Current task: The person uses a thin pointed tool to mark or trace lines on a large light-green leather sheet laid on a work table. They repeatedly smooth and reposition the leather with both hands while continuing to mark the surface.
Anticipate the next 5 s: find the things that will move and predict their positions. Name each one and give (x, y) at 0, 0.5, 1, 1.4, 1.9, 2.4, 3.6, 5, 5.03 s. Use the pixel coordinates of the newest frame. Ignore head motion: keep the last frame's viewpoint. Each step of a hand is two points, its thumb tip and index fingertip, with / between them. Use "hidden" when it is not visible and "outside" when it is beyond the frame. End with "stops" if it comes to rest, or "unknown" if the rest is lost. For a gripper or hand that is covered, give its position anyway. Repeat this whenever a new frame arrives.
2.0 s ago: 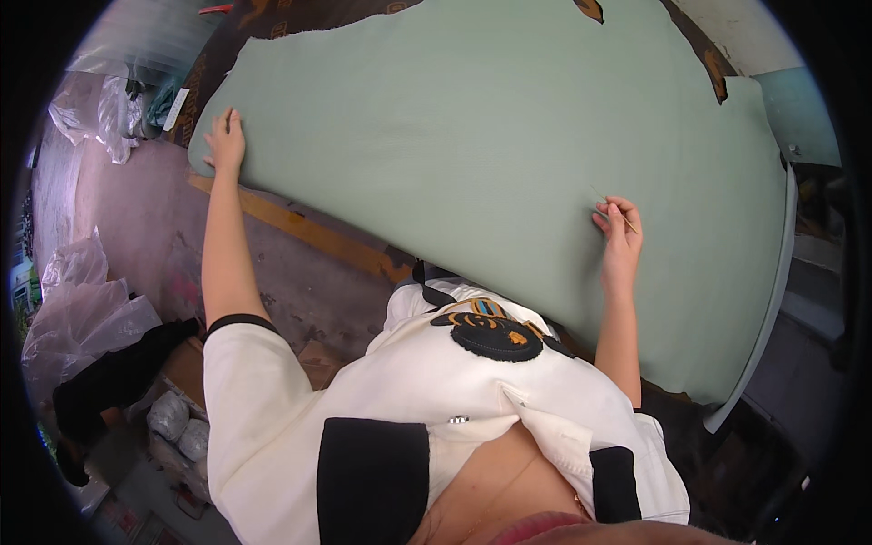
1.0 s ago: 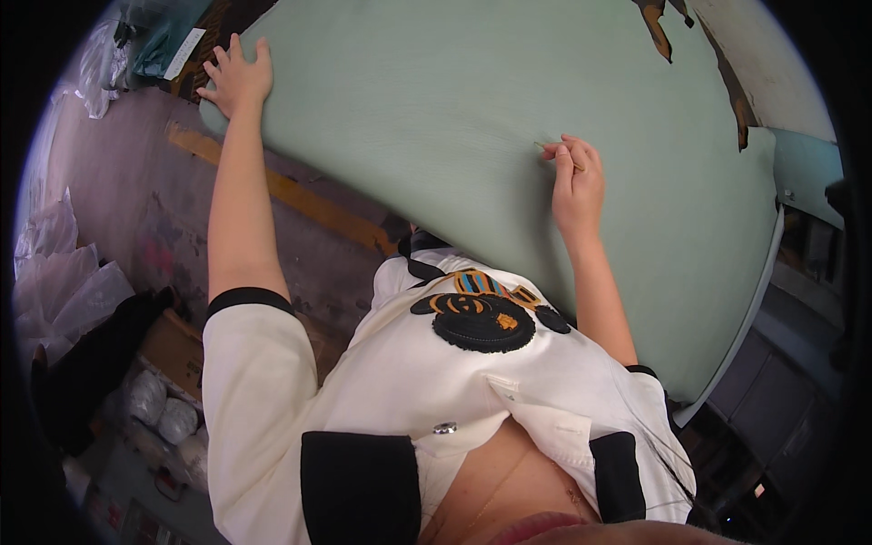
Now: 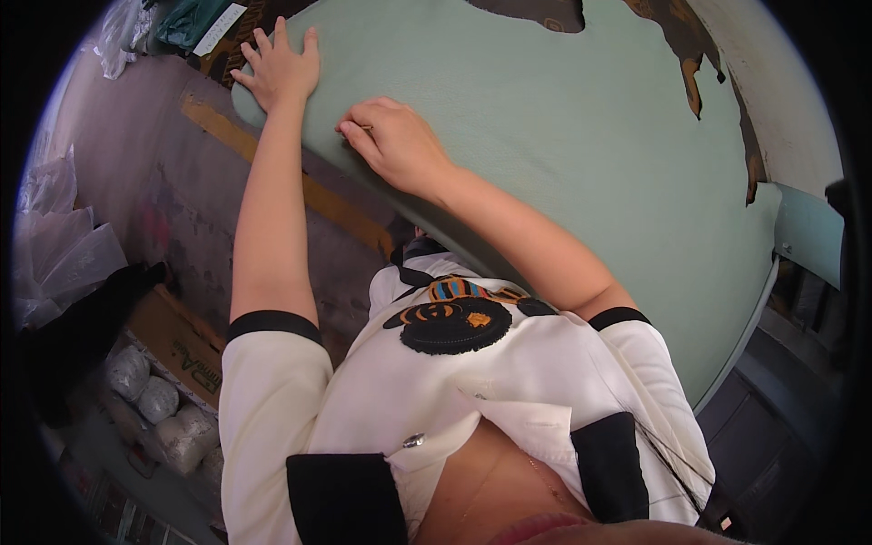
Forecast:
large light-green leather sheet: (579, 129) (579, 129) (579, 129) (579, 129) (579, 129) (579, 129) (579, 129) (660, 145) (659, 145)
thin gold marking tool: (360, 127) (550, 116) (579, 112) (465, 105) (617, 170) (622, 138) (674, 93) (643, 125) (644, 122)
right hand: (353, 125)/(357, 124) (542, 111)/(538, 113) (565, 107)/(563, 107) (457, 102)/(456, 108) (610, 158)/(594, 161) (623, 126)/(605, 132) (678, 87)/(663, 80) (610, 108)/(646, 100) (607, 109)/(647, 101)

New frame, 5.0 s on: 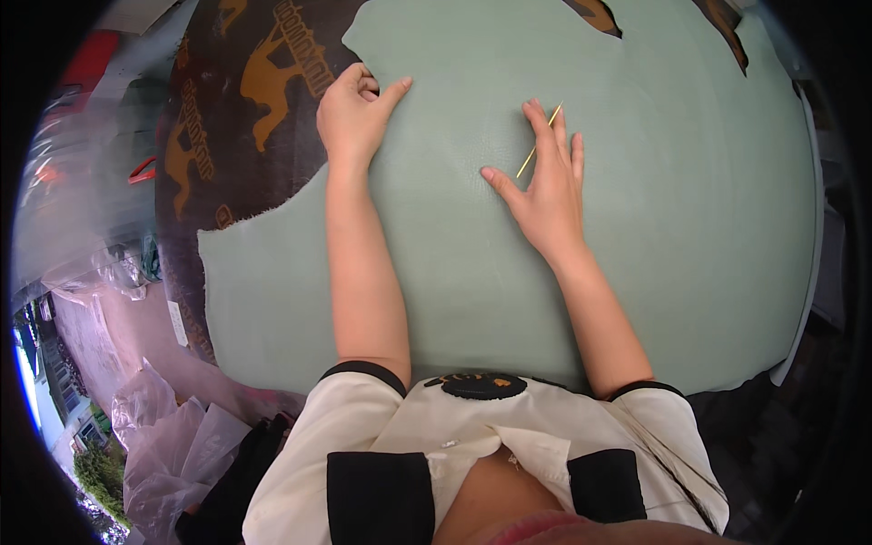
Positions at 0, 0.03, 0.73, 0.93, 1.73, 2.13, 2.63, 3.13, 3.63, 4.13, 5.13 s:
large light-green leather sheet: (559, 198) (559, 199) (565, 196) (569, 196) (575, 204) (571, 204) (571, 203) (578, 196) (575, 195) (577, 206) (582, 201)
thin gold marking tool: (540, 140) (539, 132) (545, 67) (556, 73) (544, 145) (533, 158) (523, 183) (460, 45) (552, 18) (626, 83) (710, 84)
left hand: (407, 86)/(382, 96) (408, 86)/(383, 96) (406, 72)/(388, 80) (406, 71)/(388, 80) (411, 70)/(393, 78) (413, 67)/(396, 71) (404, 58)/(390, 62) (396, 55)/(377, 53) (393, 57)/(379, 54) (378, 62)/(366, 67) (372, 64)/(359, 70)
right hand: (487, 155)/(525, 97) (486, 158)/(527, 96) (494, 86)/(541, 42) (503, 81)/(550, 44) (492, 173)/(532, 115) (520, 169)/(512, 139) (492, 183)/(498, 189) (435, 42)/(442, 53) (530, 6)/(527, 19) (611, 65)/(602, 81) (705, 72)/(695, 82)

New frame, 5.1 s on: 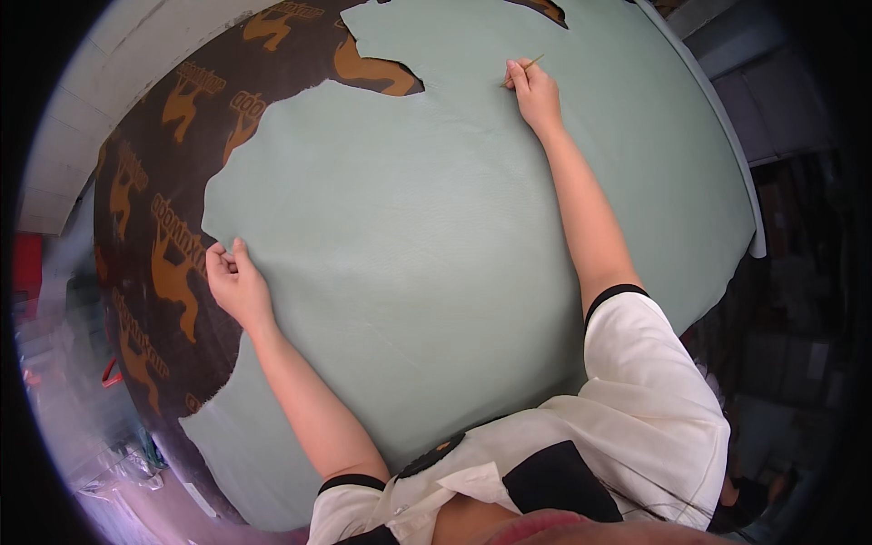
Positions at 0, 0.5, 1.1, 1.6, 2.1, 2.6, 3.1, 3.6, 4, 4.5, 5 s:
large light-green leather sheet: (470, 245) (457, 242) (445, 251) (435, 256) (436, 263) (438, 265) (434, 259) (428, 270) (422, 272) (447, 294) (478, 324)
thin gold marking tool: (520, 69) (500, 69) (502, 105) (432, 163) (374, 182) (498, 253) (386, 175) (517, 192) (505, 205) (498, 187) (456, 309)
left hand: (236, 238)/(231, 246) (239, 239)/(235, 249) (243, 234)/(240, 244) (251, 229)/(257, 231) (251, 228)/(255, 224) (255, 231)/(259, 234) (257, 232)/(258, 226) (248, 233)/(247, 221) (237, 235)/(236, 216) (245, 225)/(243, 211) (247, 211)/(227, 220)
right hand: (510, 63)/(508, 77) (490, 56)/(479, 71) (485, 96)/(487, 112) (419, 153)/(401, 170) (357, 177)/(358, 199) (476, 248)/(482, 271) (370, 175)/(379, 194) (510, 175)/(489, 193) (498, 191)/(477, 195) (489, 176)/(467, 176) (430, 305)/(410, 290)

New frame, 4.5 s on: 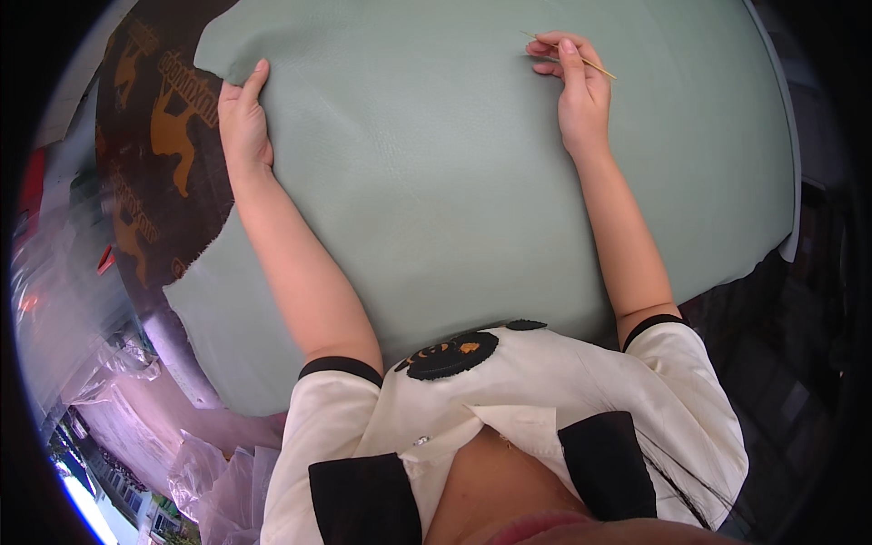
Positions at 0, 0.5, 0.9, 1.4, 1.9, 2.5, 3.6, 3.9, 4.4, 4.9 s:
large light-green leather sheet: (497, 143) (527, 187) (564, 193) (564, 193) (564, 193) (564, 193) (593, 108) (596, 97) (613, 95) (622, 95)
thin gold marking tool: (570, 54) (501, 168) (475, 166) (513, 180) (638, 169) (590, 252) (596, 37) (565, 36) (604, 9) (680, 59)
left hand: (263, 59)/(263, 48) (267, 51)/(243, 64) (242, 115)/(194, 133) (228, 130)/(190, 143) (222, 131)/(186, 143) (260, 284)/(224, 286) (446, 12)/(444, 13) (426, 14)/(429, 13) (417, 18)/(427, 16) (412, 19)/(422, 19)
right hand: (562, 39)/(535, 36) (473, 155)/(450, 136) (468, 163)/(449, 175) (497, 185)/(496, 189) (638, 158)/(616, 160) (576, 276)/(574, 251) (585, 24)/(566, 36) (551, 30)/(546, 43) (596, 1)/(587, 15) (673, 47)/(660, 54)

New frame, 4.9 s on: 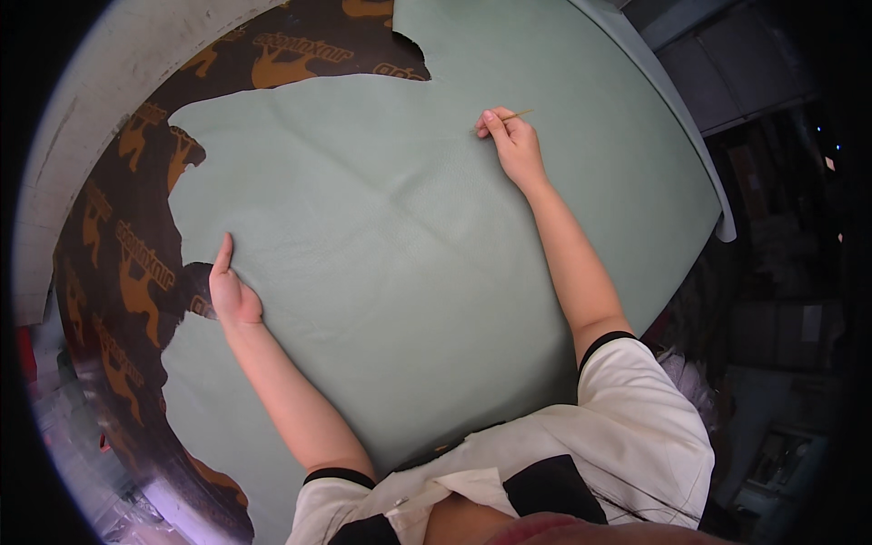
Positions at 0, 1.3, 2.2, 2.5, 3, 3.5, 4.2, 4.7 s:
large light-green leather sheet: (416, 238) (410, 245) (400, 251) (393, 261) (380, 267) (372, 270) (391, 263) (389, 262)
thin gold marking tool: (501, 120) (506, 103) (504, 67) (486, 82) (341, 114) (424, 114) (466, 201) (471, 184)
left hand: (226, 236)/(240, 223) (224, 235)/(238, 223) (226, 232)/(239, 221) (225, 231)/(238, 217) (223, 232)/(230, 216) (215, 233)/(225, 215) stops
right hand: (487, 113)/(479, 128) (491, 99)/(486, 111) (489, 62)/(484, 74) (472, 78)/(467, 89) (331, 117)/(332, 125) (408, 113)/(398, 123) (444, 196)/(443, 203) (452, 177)/(449, 183)

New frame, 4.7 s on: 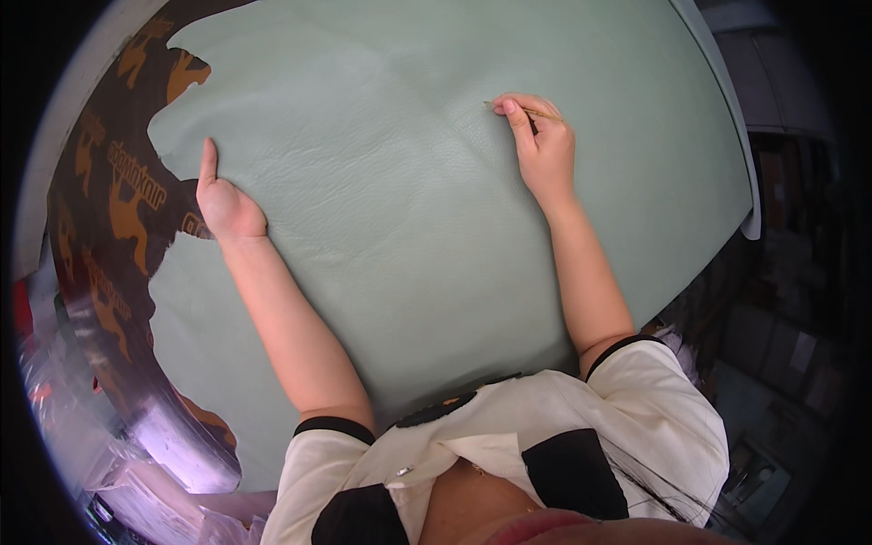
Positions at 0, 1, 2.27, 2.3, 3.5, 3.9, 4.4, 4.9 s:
large light-green leather sheet: (429, 177) (427, 180) (447, 184) (445, 184) (447, 182) stops
thin gold marking tool: (525, 110) (492, 164) (592, 144) (591, 141) (608, 186) (590, 197) (598, 195) (604, 190)
right hand: (505, 99)/(498, 106) (471, 160)/(464, 166) (582, 129)/(562, 138) (580, 126)/(561, 136) (595, 169)/(578, 178) (574, 182)/(564, 196) (583, 180)/(572, 196) (594, 173)/(580, 186)

